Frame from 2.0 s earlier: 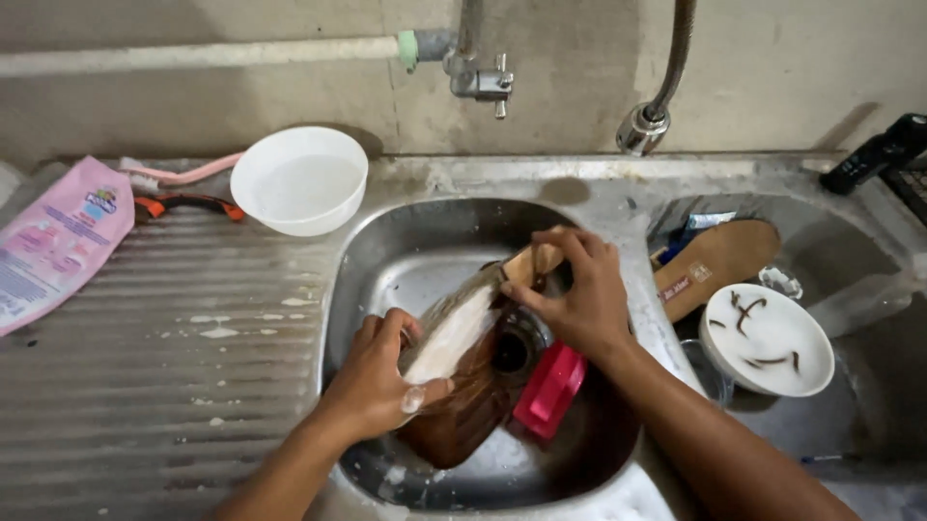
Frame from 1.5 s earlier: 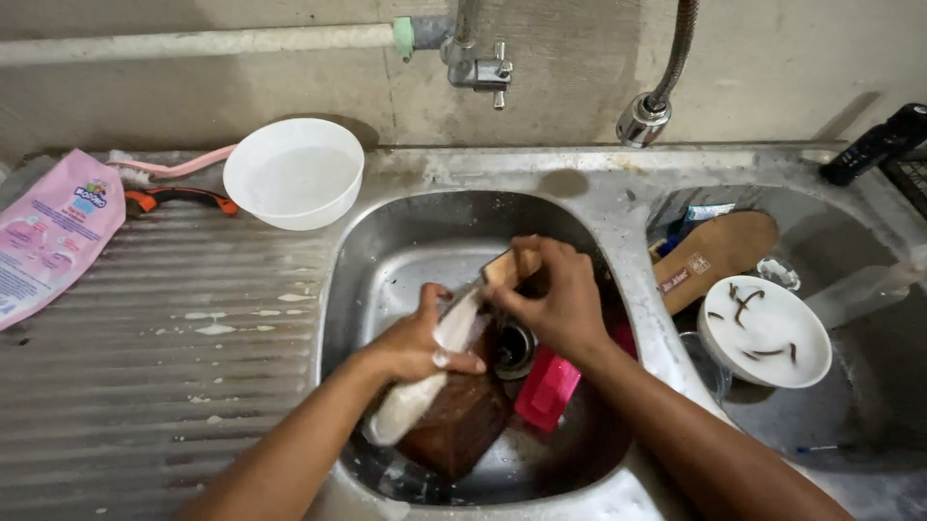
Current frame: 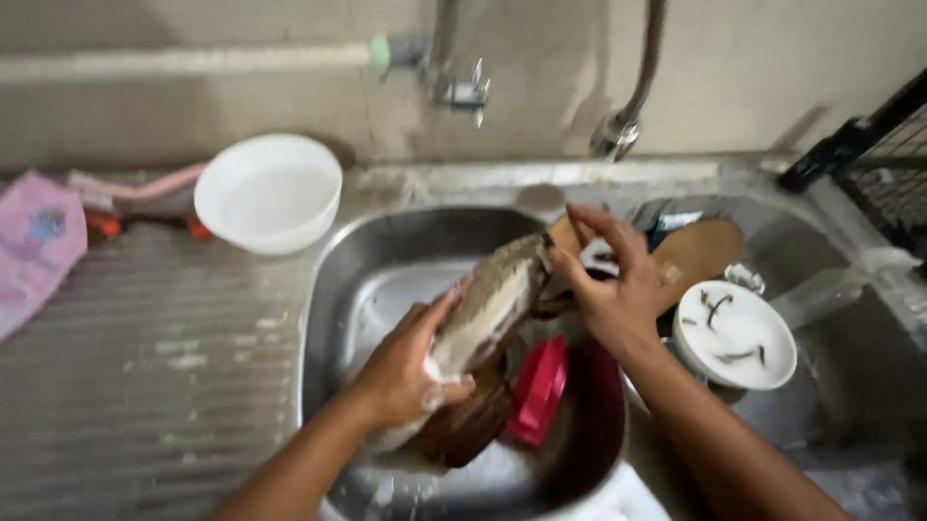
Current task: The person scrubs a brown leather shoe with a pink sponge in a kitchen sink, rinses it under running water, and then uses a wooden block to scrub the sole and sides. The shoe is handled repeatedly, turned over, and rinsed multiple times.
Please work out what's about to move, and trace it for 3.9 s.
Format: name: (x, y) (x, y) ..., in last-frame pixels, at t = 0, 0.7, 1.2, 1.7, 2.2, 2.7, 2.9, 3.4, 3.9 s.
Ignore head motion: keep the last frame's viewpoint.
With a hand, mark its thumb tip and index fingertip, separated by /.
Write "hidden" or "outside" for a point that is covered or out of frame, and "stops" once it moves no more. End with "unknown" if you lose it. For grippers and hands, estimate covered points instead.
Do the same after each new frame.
brown leather shoe with white sole: (471, 355) (476, 356) (464, 352) (486, 323) (462, 351) (482, 352) (476, 359) (455, 362) (439, 340)
wooden block scrub brush: (568, 239) (579, 256) (550, 244) (568, 266) (509, 335) (560, 283) (528, 302) (496, 290) (539, 260)
left hand: (472, 376)/(457, 276) (497, 377)/(473, 263) (452, 362)/(466, 261) (469, 379)/(492, 245) (480, 385)/(481, 275) (470, 407)/(496, 297) (462, 402)/(478, 278) (443, 404)/(466, 289) (405, 278)/(374, 214)
right hand: (542, 261)/(569, 208) (559, 282)/(601, 220) (521, 291)/(560, 221) (563, 307)/(580, 233) (501, 360)/(540, 284) (541, 366)/(559, 270) (508, 361)/(523, 285) (487, 320)/(498, 264) (542, 258)/(546, 231)

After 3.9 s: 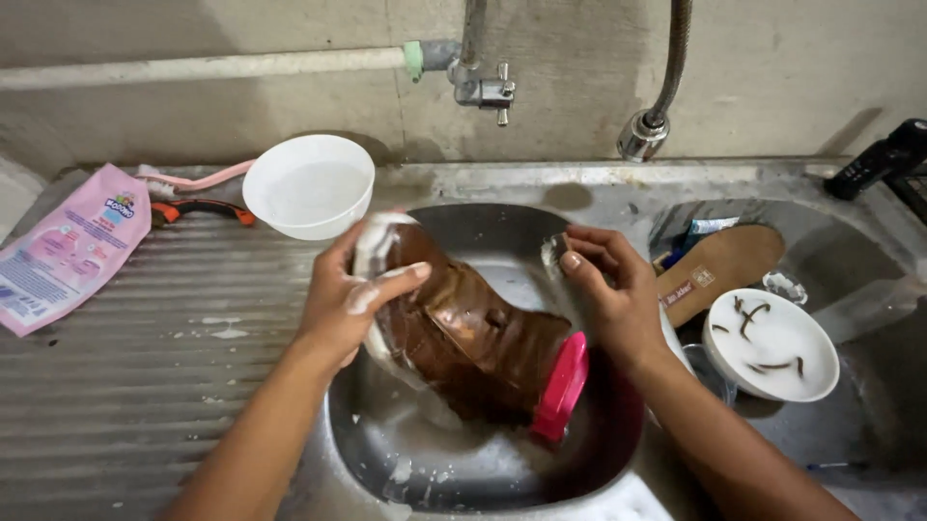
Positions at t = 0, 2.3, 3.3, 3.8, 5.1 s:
brown leather shoe with white sole: (456, 330) hidden (417, 339) (426, 326) (397, 332)
wooden block scrub brush: (558, 258) (347, 247) (468, 280) (479, 286) (476, 260)
right hand: (560, 255)/(566, 229) (335, 262)/(341, 205) (450, 306)/(479, 252) (469, 309)/(499, 258) (461, 283)/(480, 244)

